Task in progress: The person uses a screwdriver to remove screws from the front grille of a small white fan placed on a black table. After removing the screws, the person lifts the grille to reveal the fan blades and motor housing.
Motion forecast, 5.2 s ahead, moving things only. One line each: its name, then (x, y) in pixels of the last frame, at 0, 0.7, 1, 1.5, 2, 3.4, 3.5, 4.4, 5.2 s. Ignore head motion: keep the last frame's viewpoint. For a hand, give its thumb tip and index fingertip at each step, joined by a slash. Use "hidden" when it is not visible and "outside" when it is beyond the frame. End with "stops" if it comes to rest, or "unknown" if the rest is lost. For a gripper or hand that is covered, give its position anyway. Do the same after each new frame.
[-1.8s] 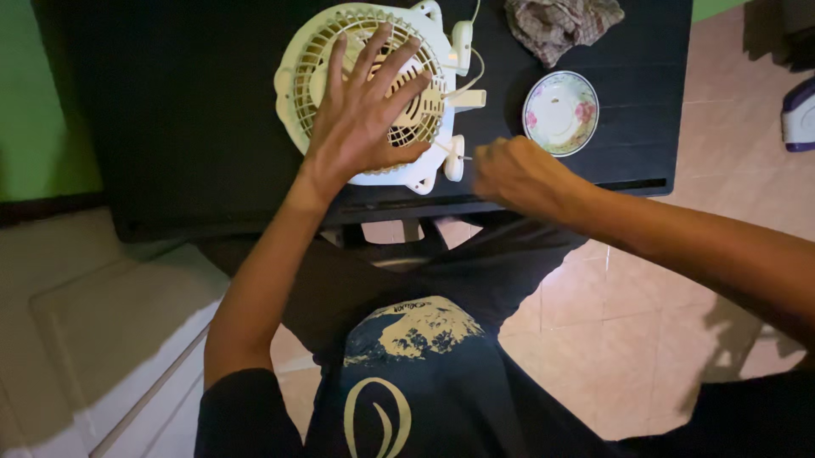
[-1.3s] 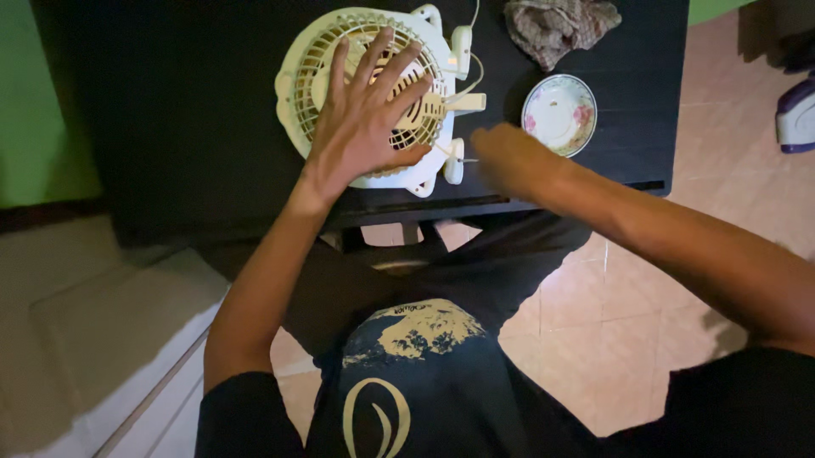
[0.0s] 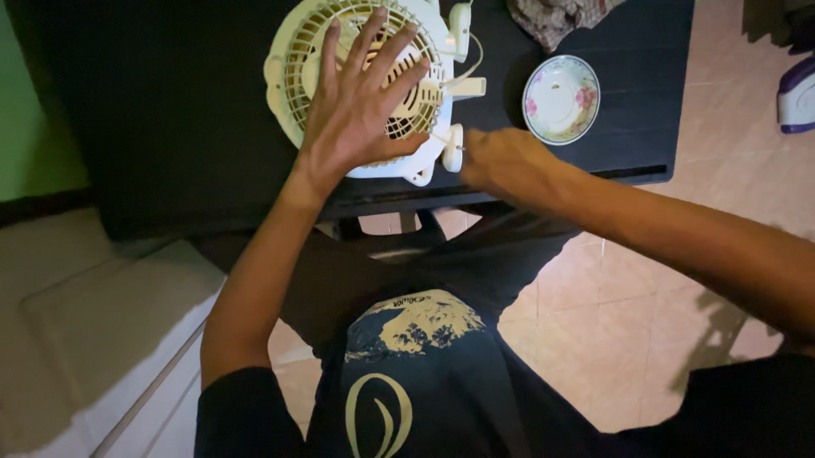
right hand: (485, 168)/(486, 162) (506, 170)/(511, 167) (484, 154)/(483, 153) (484, 183)/(493, 168) (487, 166)/(480, 152) (485, 160)/(486, 155) (481, 158)/(481, 146) (490, 167)/(488, 162) (501, 169)/(486, 153)

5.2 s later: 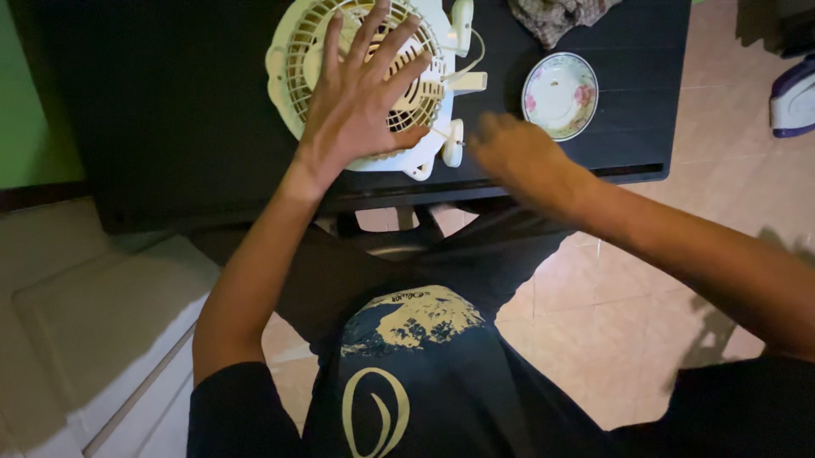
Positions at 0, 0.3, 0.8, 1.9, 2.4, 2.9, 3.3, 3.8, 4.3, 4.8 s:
small white and yellow fan: (364, 78) (362, 77) (369, 82) (400, 68) (401, 71) (388, 70) (387, 67) stops
screwdriver with orange-brown handle: (469, 144) (470, 145) (503, 147) (495, 145) (568, 78) (500, 77) (482, 93) (481, 79) (509, 54) (524, 116)
left hand: (428, 133)/(424, 59) (427, 132)/(425, 59) (423, 132)/(427, 58) (447, 104)/(457, 89) (473, 143)/(467, 114) (462, 140)/(466, 119) (469, 143)/(470, 118) (468, 142)/(473, 117) (465, 142)/(467, 121) (448, 166)/(452, 145)
right hand: (501, 163)/(486, 147) (493, 167)/(493, 161) (512, 158)/(519, 160) (500, 152)/(500, 142) (560, 79)/(567, 79) (498, 91)/(501, 85) (485, 97)/(485, 86) (477, 92)/(482, 83) (500, 71)/(492, 71) (539, 122)/(533, 115)

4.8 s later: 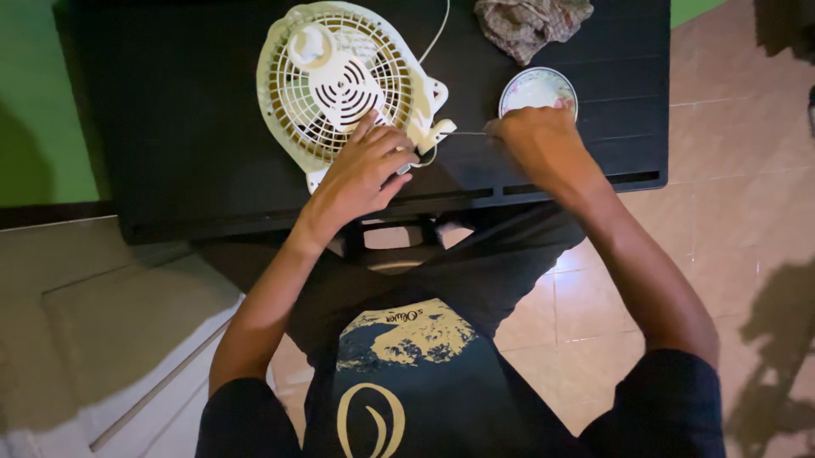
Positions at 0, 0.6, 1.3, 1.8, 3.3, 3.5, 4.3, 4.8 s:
small white and yellow fan: (344, 92) (336, 96) (327, 98) stops
screwdriver with orange-brown handle: (486, 134) (439, 139) hidden hidden (430, 143) (436, 140) stops
left hand: (412, 183)/(414, 163) (402, 105)/(383, 52) (396, 103)/(379, 49) (397, 101)/(378, 51) (405, 109)/(384, 55) (404, 107)/(384, 55) (403, 105)/(383, 48) (406, 105)/(384, 55)
right hand: (500, 139)/(496, 133) (458, 158)/(457, 158) (451, 153)/(448, 145) (458, 163)/(459, 160) (459, 163)/(459, 158) (458, 162)/(461, 156) (458, 172)/(460, 166) (466, 171)/(453, 150)

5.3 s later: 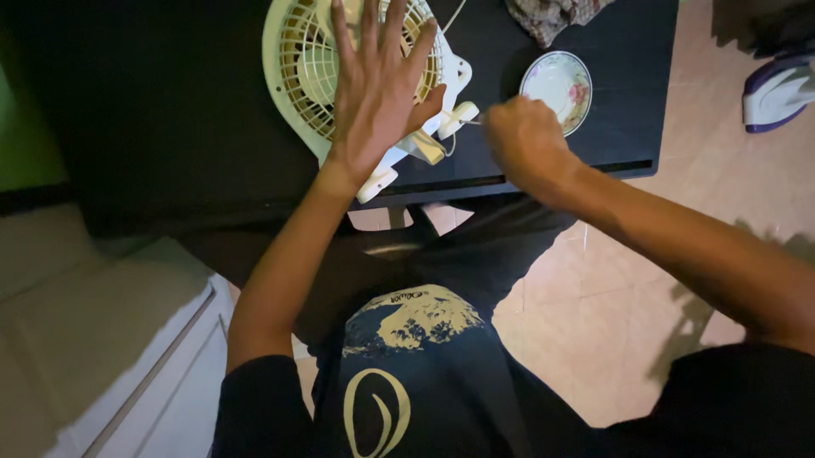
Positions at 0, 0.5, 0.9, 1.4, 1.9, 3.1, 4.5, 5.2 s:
right hand: (503, 138)/(501, 137) (501, 150)/(501, 136) (500, 148)/(499, 146) (503, 155)/(509, 148) (500, 151)/(496, 145) (499, 156)/(493, 144) (492, 132)/(490, 127) (497, 145)/(499, 142)

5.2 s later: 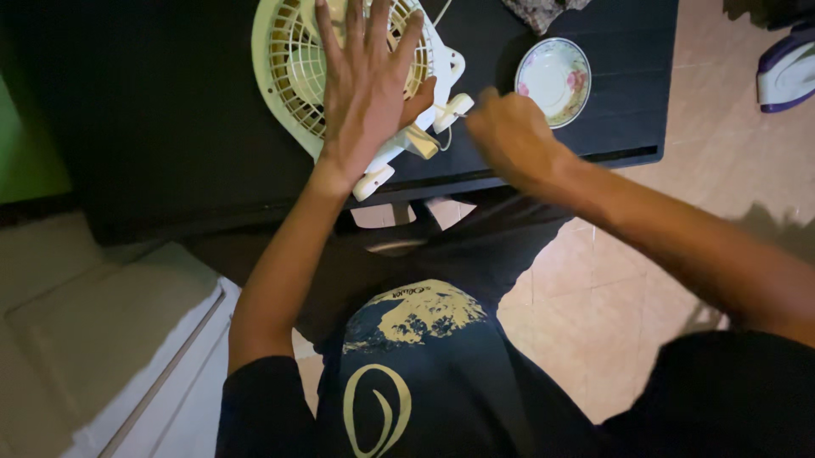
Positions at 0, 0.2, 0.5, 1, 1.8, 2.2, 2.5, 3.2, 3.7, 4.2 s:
small white and yellow fan: (352, 67) (349, 71) (355, 76) (352, 72) (355, 72) (359, 72) (371, 74) (381, 69) (372, 75) (359, 68)
screwdriver with orange-brown handle: (466, 116) (472, 119) (466, 123) (465, 121) (464, 118) (512, 103) (469, 107) (500, 85) (593, 48) hidden
checkered cloth rag: (544, 10) (544, 10) (544, 10) (544, 10) (544, 10) (544, 10) (544, 10) (544, 10) (544, 10) outside
left hand: (421, 71)/(408, 13) (429, 76)/(406, 16) (433, 76)/(408, 22) (432, 74)/(407, 19) (435, 77)/(412, 16) (430, 77)/(414, 18) (435, 86)/(425, 23) (432, 86)/(428, 28) (356, 122)/(318, 76) (376, 172)/(300, 125)
right hand: (488, 140)/(490, 136) (477, 124)/(487, 126) (489, 140)/(493, 136) (477, 125)/(479, 124) (477, 120)/(480, 117) (508, 121)/(507, 112) (461, 133)/(459, 104) (505, 100)/(506, 91) (587, 55)/(595, 46) (525, 0)/outside

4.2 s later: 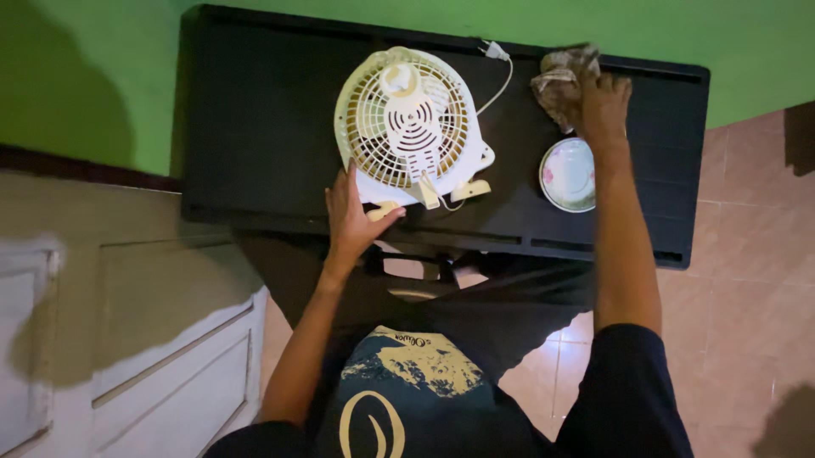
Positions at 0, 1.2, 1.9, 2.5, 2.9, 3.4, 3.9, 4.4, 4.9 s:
small white and yellow fan: (407, 127) (407, 132) (403, 128) (409, 127) (406, 119) (413, 107) (407, 109) (399, 104) (467, 117)
checkered cloth rag: (564, 84) (493, 156) (404, 103) (568, 101) (555, 97) stops
left hand: (403, 213)/(351, 162) (343, 177)/(347, 176) (354, 186)/(354, 185) (354, 133)/(358, 128) (345, 126)/(349, 121) (334, 131)/(343, 120) (326, 153)/(331, 131) (342, 172)/(320, 139) (486, 217)/(468, 198)
right hand: (563, 101)/(582, 64) (488, 158)/(493, 148) (396, 160)/(371, 127) (543, 103)/(567, 82) (449, 148)/(476, 105) (460, 177)/(497, 133) (460, 186)/(458, 161) (464, 176)/(467, 147) (521, 136)/(542, 66)

